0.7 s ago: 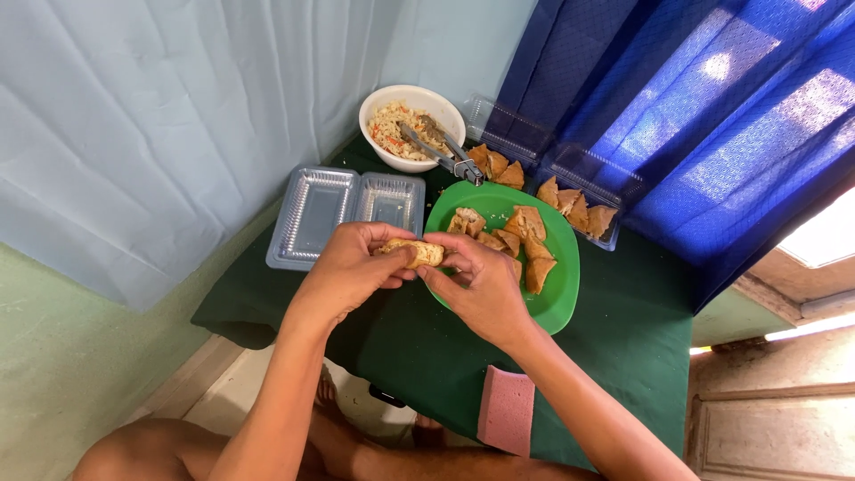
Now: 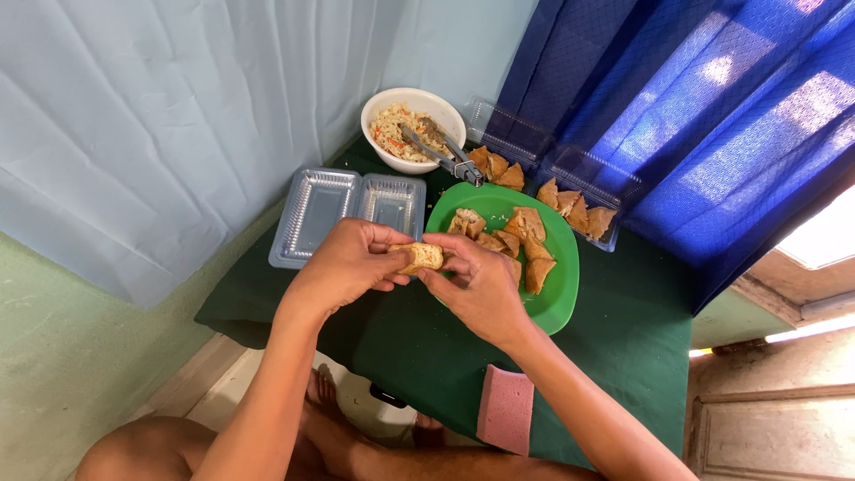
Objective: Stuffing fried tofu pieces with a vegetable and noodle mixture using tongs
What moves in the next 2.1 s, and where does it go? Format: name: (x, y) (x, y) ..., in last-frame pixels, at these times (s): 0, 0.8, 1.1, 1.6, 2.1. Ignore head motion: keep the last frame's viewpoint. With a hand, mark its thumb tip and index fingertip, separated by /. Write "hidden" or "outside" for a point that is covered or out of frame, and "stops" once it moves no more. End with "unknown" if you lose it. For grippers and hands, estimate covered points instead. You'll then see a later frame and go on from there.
stuffed fried tofu piece: (415, 255) (419, 251) (425, 239) (410, 245) (407, 247)
left hand: (411, 260)/(409, 249) (386, 222)/(393, 224) (414, 263)/(411, 222) (405, 255)/(416, 242) (398, 256)/(412, 244)
right hand: (425, 278)/(428, 241) (430, 272)/(436, 237) (433, 257)/(441, 222) (416, 268)/(409, 235) (415, 265)/(405, 234)

